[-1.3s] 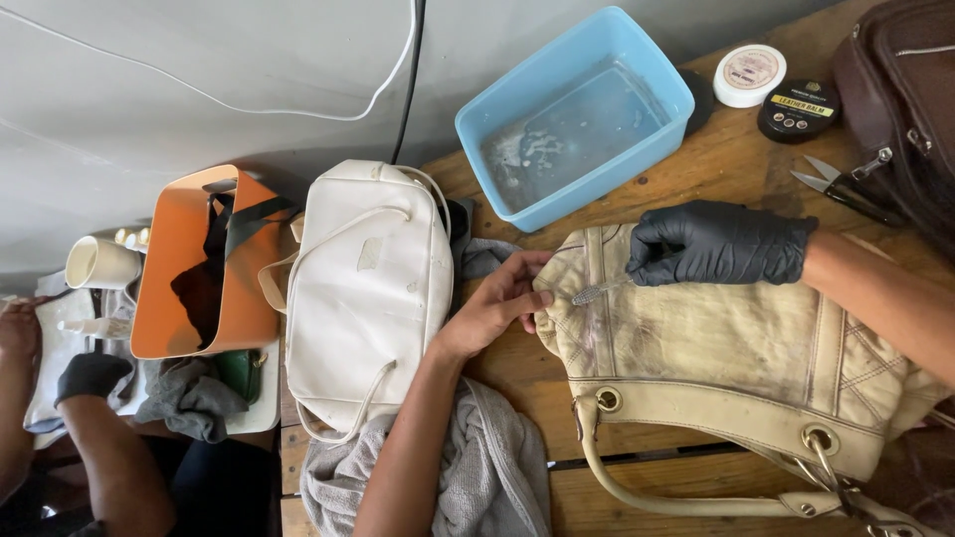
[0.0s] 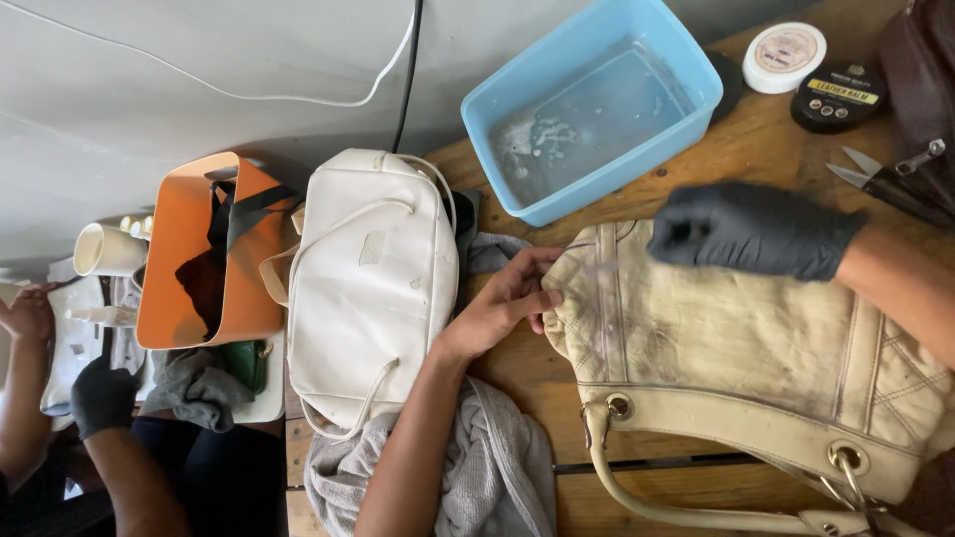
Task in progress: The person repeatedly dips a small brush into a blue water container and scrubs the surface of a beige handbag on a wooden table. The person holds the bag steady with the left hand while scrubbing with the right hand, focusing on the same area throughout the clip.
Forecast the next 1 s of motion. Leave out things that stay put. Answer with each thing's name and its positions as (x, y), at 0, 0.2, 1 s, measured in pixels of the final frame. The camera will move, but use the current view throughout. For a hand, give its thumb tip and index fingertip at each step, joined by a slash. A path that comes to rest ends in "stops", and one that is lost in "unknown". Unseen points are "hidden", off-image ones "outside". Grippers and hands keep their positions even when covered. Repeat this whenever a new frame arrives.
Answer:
small clear-handled brush: (621, 272) (619, 328) (607, 330)
right hand: (664, 262)/(662, 259) (655, 309)/(669, 308) (644, 324)/(643, 309)

